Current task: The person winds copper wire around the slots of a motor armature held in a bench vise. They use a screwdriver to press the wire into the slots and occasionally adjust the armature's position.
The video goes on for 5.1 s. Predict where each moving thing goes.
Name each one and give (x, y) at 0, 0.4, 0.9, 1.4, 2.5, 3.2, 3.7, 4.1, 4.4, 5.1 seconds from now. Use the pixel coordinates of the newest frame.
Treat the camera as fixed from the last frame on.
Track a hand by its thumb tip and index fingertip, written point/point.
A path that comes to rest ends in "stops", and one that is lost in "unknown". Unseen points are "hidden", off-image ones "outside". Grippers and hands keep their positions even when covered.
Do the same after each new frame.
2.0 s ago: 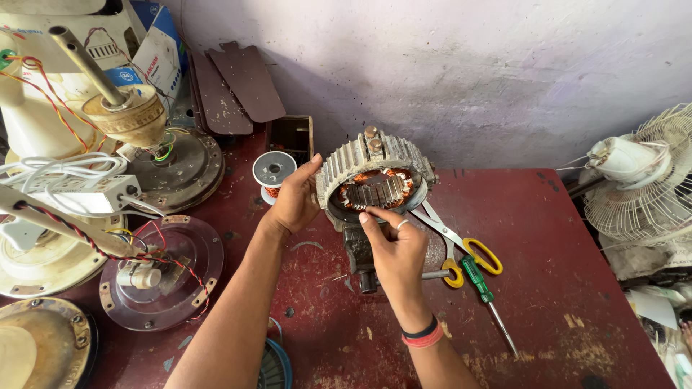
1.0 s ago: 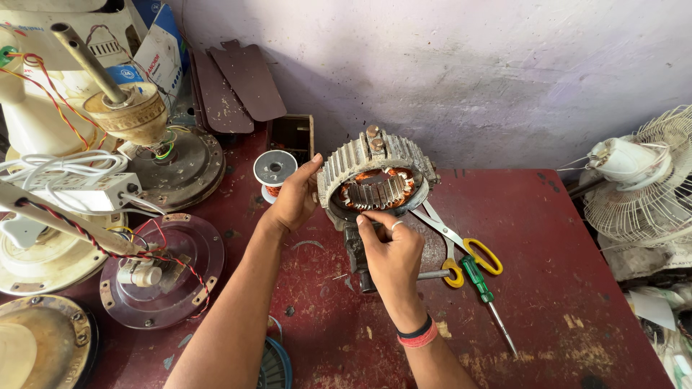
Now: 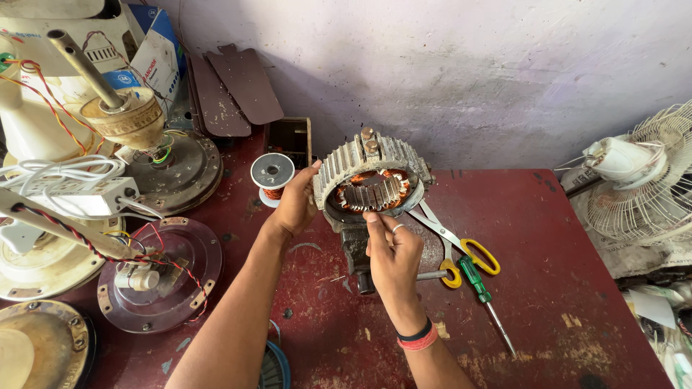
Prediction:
thin copper wire strand: (369, 211) (376, 211) (375, 214) (375, 213) (378, 249) (388, 251) hidden hidden hidden hidden
left hand: (317, 164)/(341, 168) (317, 163)/(341, 167) (318, 164)/(340, 161) (319, 160)/(344, 165) (318, 160)/(346, 164) (320, 165)/(343, 162) (314, 158)/(335, 160) (328, 223)/(335, 148) (371, 219)/(349, 170) (366, 215)/(355, 187)
right hand: (370, 218)/(362, 217) (378, 216)/(368, 224) (375, 222)/(364, 233) (372, 218)/(364, 231) (376, 281)/(364, 292) (401, 295)/(394, 307) (433, 263)/(430, 266) (409, 201)/(453, 151) (376, 203)/(389, 164) (375, 211)/(379, 179)

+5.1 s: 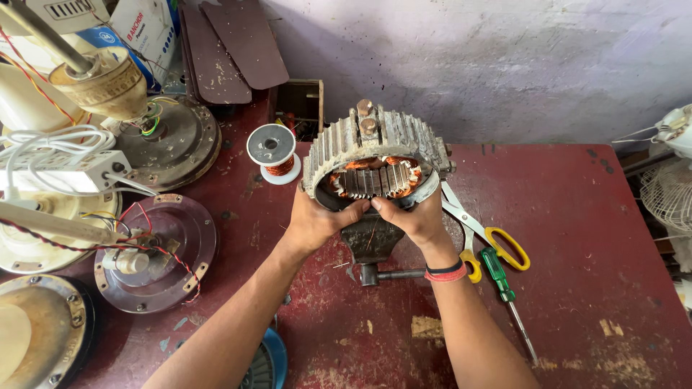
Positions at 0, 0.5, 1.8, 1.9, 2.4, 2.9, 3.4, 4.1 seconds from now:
right hand: (378, 203)/(385, 164) (374, 205)/(386, 162) (376, 208)/(389, 161) (377, 216)/(389, 167) (484, 354)/(487, 308) (474, 330)/(500, 287) (442, 220)/(480, 167) (388, 203)/(406, 176)

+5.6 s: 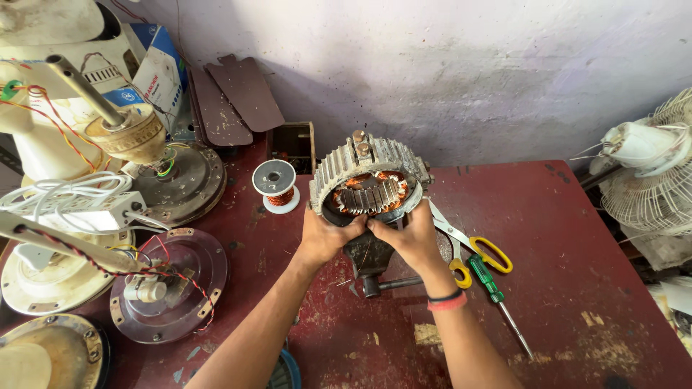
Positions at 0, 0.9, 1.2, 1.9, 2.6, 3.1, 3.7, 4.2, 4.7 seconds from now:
large blue spool of copper wire: (283, 373) (283, 373) (283, 373) (283, 373) (283, 373) (283, 373) (278, 358) (318, 343) (308, 313)
thin copper wire strand: hidden (370, 252) (371, 309) (373, 217) (364, 306) (372, 327) hidden hidden (362, 277)
left hand: (365, 220)/(360, 200) (362, 219)/(356, 194) (362, 220)/(356, 196) (364, 220)/(360, 196) (365, 222)/(351, 183) (302, 279)/(284, 204) (272, 358)/(288, 312) outside/(311, 249) (282, 371)/(294, 239)
right hand: (371, 222)/(386, 182) (384, 262)/(380, 264) (372, 356)/(370, 363) (377, 220)/(380, 218) (368, 356)/(367, 356) (382, 345)/(382, 340) (307, 377)/(295, 313) (347, 319)/(341, 306) (377, 283)/(380, 281)

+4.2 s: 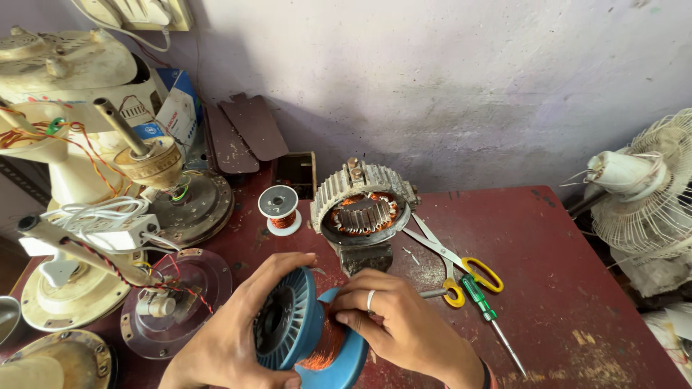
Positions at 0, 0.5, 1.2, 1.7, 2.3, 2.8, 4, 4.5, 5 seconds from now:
large blue spool of copper wire: (310, 330) (302, 303) (139, 305) (211, 350) (244, 375) (224, 370) stops
thin copper wire strand: hidden (352, 284) (426, 268) (424, 316) (423, 370) hidden hidden hidden (362, 241)
left hand: (295, 382)/(308, 259) (281, 362)/(294, 249) (194, 277)/(191, 228) (169, 338)/(194, 309) (247, 363)/(254, 319) (350, 248)/(306, 190) (361, 235)/(352, 210) stops
right hand: (339, 321)/(334, 310) (365, 289)/(368, 288) (484, 283)/(477, 276) (559, 313)/(552, 322) (434, 359)/(448, 358) (419, 340)/(421, 321) (368, 232)/(369, 203) (368, 236)/(375, 201) (365, 248)/(373, 237)

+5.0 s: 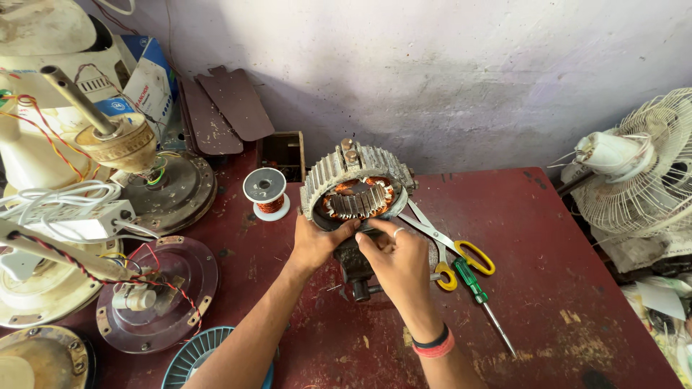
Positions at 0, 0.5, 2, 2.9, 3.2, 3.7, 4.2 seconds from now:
thin copper wire strand: (359, 229) (366, 238) (383, 215) (377, 211) (373, 208) (357, 199) (355, 198)
left hand: (357, 224)/(349, 200) (358, 226)/(347, 199) (348, 221)/(339, 193) (353, 224)/(345, 196) (352, 222)/(346, 197) (352, 224)/(339, 189) (351, 226)/(343, 198)
right hand: (362, 237)/(370, 225) (372, 242)/(370, 242) (387, 216)/(390, 229) (379, 218)/(381, 226) (375, 215)/(376, 222) (356, 204)/(360, 203) (354, 205)/(363, 197)

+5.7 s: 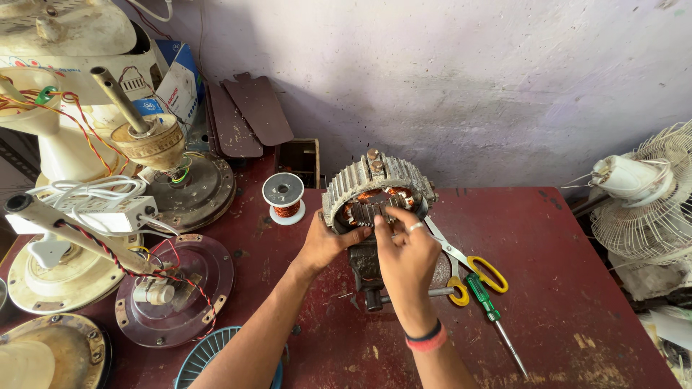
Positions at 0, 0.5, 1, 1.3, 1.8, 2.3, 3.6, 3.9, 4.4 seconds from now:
thin copper wire strand: (381, 210) (386, 231) (378, 207) (380, 209) (384, 231) (382, 242) (388, 266) (380, 279) (377, 291)
right hand: (381, 221)/(389, 210) (386, 241)/(391, 236) (377, 209)/(382, 208) (380, 216)/(387, 213) (387, 243)/(386, 234) (383, 259)/(383, 251) (385, 295)/(384, 295) (375, 319)/(373, 326) (371, 364)/(374, 350)

